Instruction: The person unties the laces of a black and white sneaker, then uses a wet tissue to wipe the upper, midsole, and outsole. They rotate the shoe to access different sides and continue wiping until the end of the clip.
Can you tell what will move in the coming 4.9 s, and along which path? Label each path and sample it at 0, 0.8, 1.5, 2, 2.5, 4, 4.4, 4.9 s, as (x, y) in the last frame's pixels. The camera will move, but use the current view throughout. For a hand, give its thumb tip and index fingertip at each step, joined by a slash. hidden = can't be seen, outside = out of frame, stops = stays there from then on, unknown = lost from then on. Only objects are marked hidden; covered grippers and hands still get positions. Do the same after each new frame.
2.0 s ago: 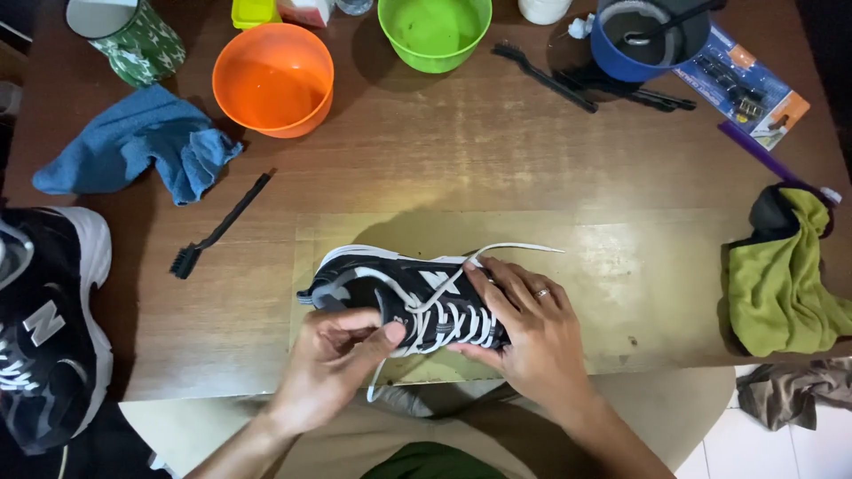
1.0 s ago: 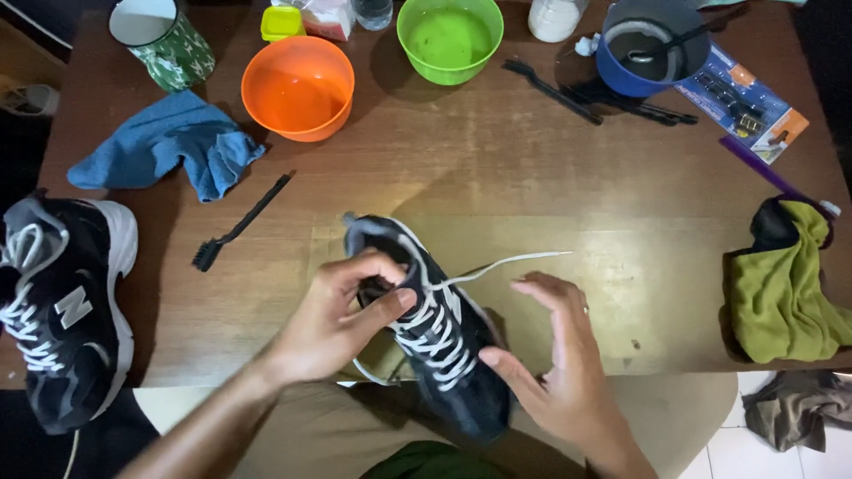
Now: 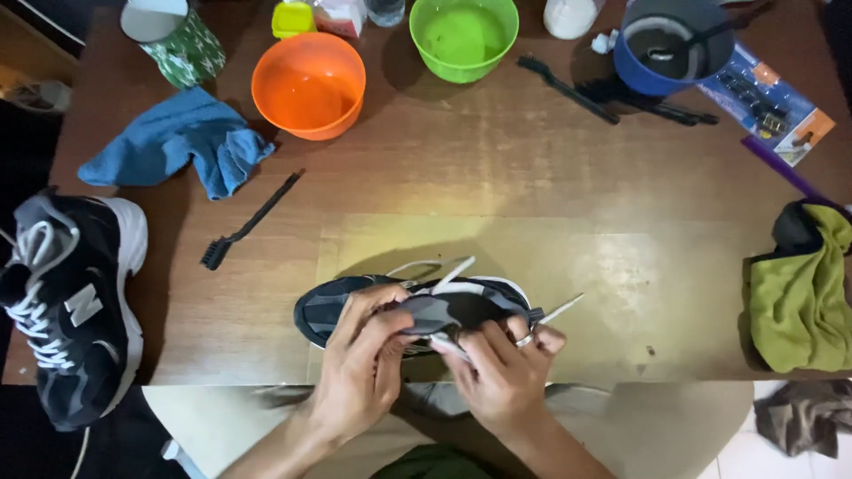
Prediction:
black and white sneaker: (415, 314) (396, 303) (409, 295) (428, 313) (441, 300) (446, 300) (434, 295) (436, 291)
left hand: (400, 329)/(408, 321) (426, 301)/(404, 311) (445, 315)/(455, 273) (460, 322)/(466, 295) (479, 310)/(471, 279) (448, 284)/(486, 273) (471, 291)/(453, 299) (481, 276)/(478, 292)
right hand: (438, 339)/(464, 355) (453, 309)/(469, 312) (487, 285)/(491, 304) (496, 283)/(542, 316) (569, 280)/(625, 304) (501, 294)/(499, 309) (485, 292)/(495, 304) (480, 301)/(475, 311)

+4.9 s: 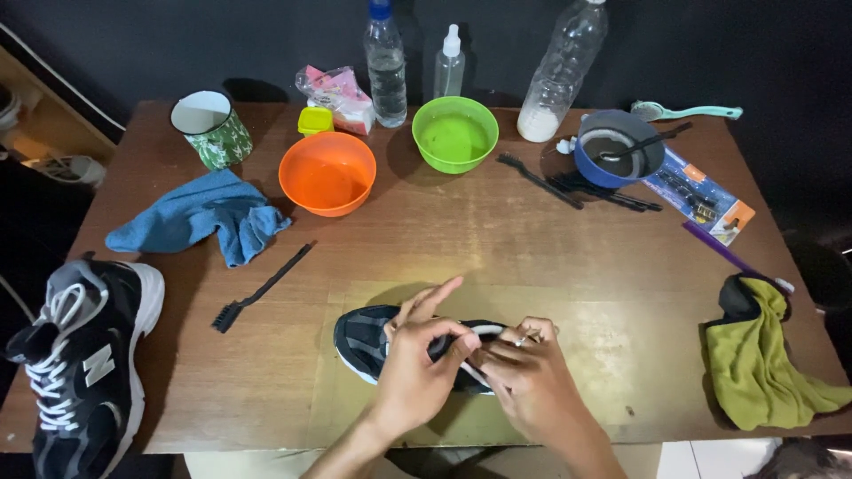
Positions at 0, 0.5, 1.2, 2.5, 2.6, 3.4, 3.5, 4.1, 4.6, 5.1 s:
left hand: (477, 335)/(474, 351) (477, 350)/(465, 355) (473, 355)/(463, 355) (464, 346)/(464, 346) (462, 345)/(464, 344) (468, 353)/(470, 341) (470, 351)/(474, 345) (474, 344)/(470, 322) (476, 356)/(466, 355) (474, 354)/(466, 356)
right hand: (475, 359)/(471, 369) (496, 295)/(518, 263) (469, 359)/(471, 354) (474, 358)/(477, 348) (476, 356)/(472, 353) (486, 365)/(481, 364) (484, 360)/(482, 357) (483, 349)/(479, 348) (508, 353)/(500, 355) (542, 381)/(533, 374)

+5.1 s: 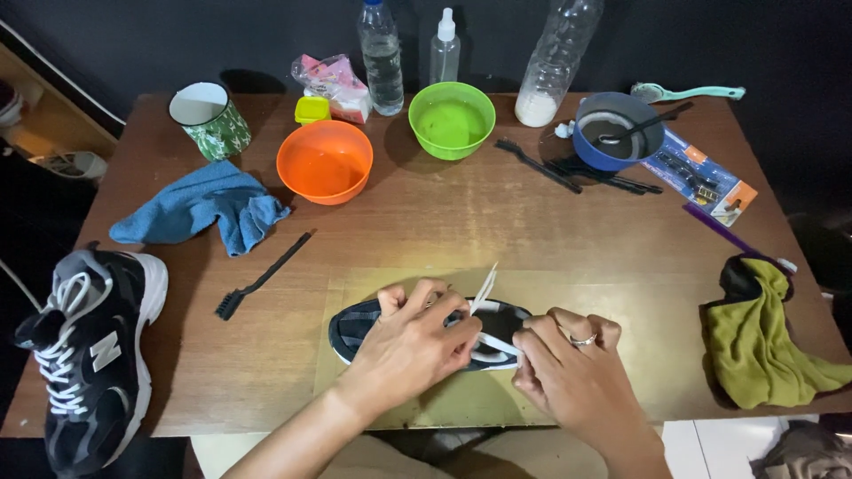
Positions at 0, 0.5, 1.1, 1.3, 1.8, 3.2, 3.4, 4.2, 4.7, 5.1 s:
black and white sneaker: (433, 334) (436, 334) (437, 366) (437, 368) (435, 371) (444, 385) (443, 384) (468, 384) (468, 329) (467, 333)
left hand: (470, 333)/(463, 335) (441, 341)/(456, 337) (454, 364)/(461, 364) (460, 368)/(453, 356) (463, 373)/(455, 349) (412, 312)/(392, 346) (400, 302)/(382, 338) (367, 353)/(398, 298) (362, 311)/(387, 298) (411, 342)/(367, 276)
right hand: (538, 359)/(530, 352) (469, 372)/(485, 318) (437, 373)/(456, 341) (430, 381)/(456, 333) (433, 385)/(457, 330) unknown

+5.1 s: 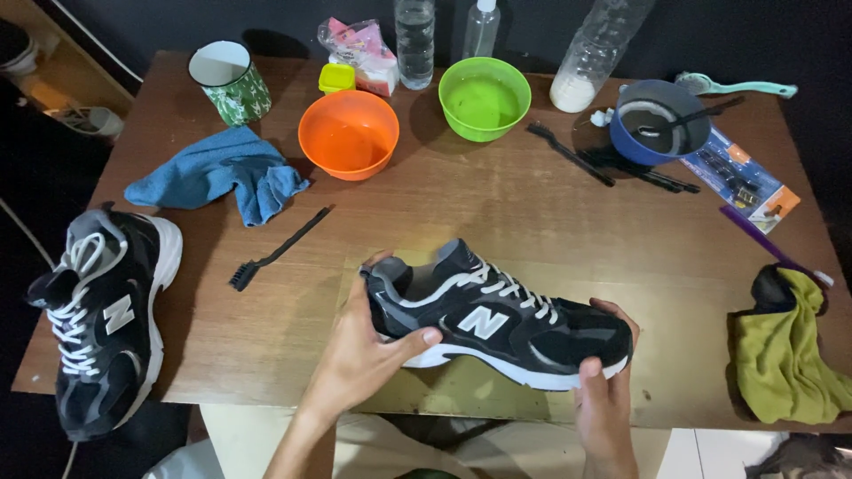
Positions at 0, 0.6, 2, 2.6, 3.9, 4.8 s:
black and white sneaker: (490, 323) (473, 305) (468, 309) (469, 312) (458, 276) (411, 252)
left hand: (434, 329)/(390, 256) (410, 331)/(383, 266) (350, 280)/(370, 272) (341, 273)/(369, 260) (333, 248)/(395, 235) (317, 221)/(374, 237)
right hand: (596, 356)/(595, 304) (584, 312)/(583, 276) (575, 338)/(594, 281) (578, 361)/(608, 283) (442, 164)/(429, 147) (360, 49)/(356, 40)

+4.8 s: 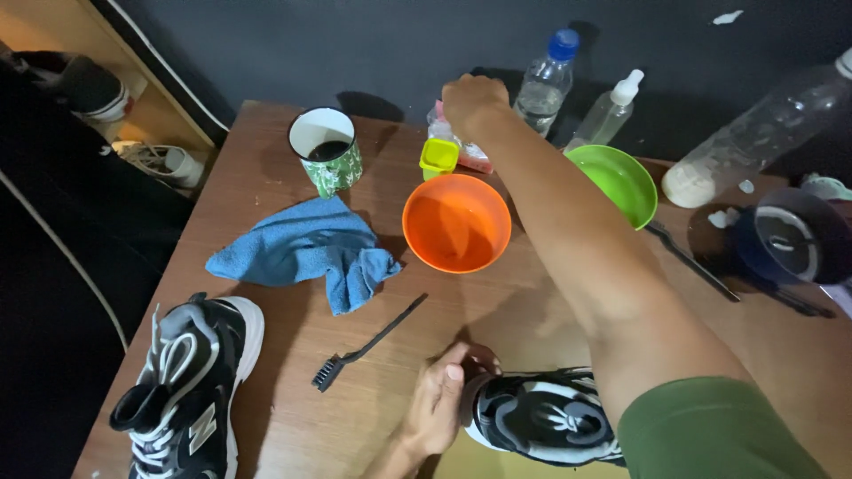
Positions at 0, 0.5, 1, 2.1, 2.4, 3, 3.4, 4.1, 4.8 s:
black and white sneaker: (559, 416) (556, 417) (555, 418) (578, 426) (579, 426) (586, 425) (586, 421) (565, 405) (571, 402)
clear bottle with blue cap: (545, 88) (545, 88) (545, 88) (545, 88) (545, 88) (532, 106) (664, 176) (808, 411) (819, 416)
white cotton pad: hidden hidden hidden (467, 73) outside outside outside outside outside
left hand: (451, 369)/(495, 370) (450, 366)/(495, 372) (450, 366)/(493, 373) (451, 371)/(494, 380) (454, 366)/(493, 375) (469, 391)/(499, 369) (536, 471)/(518, 371) (524, 446)/(480, 355) outside
right hand: (462, 125)/(456, 113) (447, 135)/(452, 114) (450, 136)/(457, 123) (492, 74)/(464, 34) outside (542, 60)/(563, 6) (805, 112)/outside outside outside

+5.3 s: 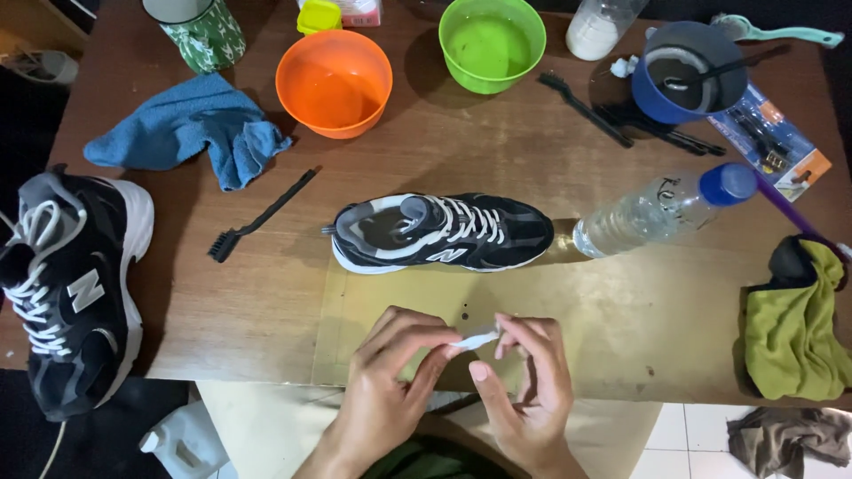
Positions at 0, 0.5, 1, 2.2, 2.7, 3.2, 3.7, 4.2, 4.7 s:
white cotton pad: (475, 341) (460, 366) (469, 383) (502, 353) (547, 329) (556, 317) (557, 316) (547, 322) (482, 347)
white cotton piece: hidden hidden hidden (448, 361) (269, 257) stops
black cleaning brush: (262, 217) (262, 217) (262, 217) (262, 217) (262, 217) (262, 217) (259, 215) (269, 230) (271, 238)
left hand: (456, 351)/(459, 337) (449, 365)/(447, 356) (456, 374)/(457, 375) (440, 357)/(450, 357) (274, 254)/(242, 262) (261, 259)/(247, 242) (267, 257)/(254, 240) (255, 263)/(250, 237) (481, 345)/(489, 344)
right hand: (482, 363)/(500, 317) (479, 372)/(484, 342) (484, 381)/(486, 374) (505, 361)/(496, 346) (548, 337)/(549, 322) (552, 326)/(555, 320) (555, 322)/(555, 320) (545, 328)/(546, 317) (483, 357)/(482, 349)

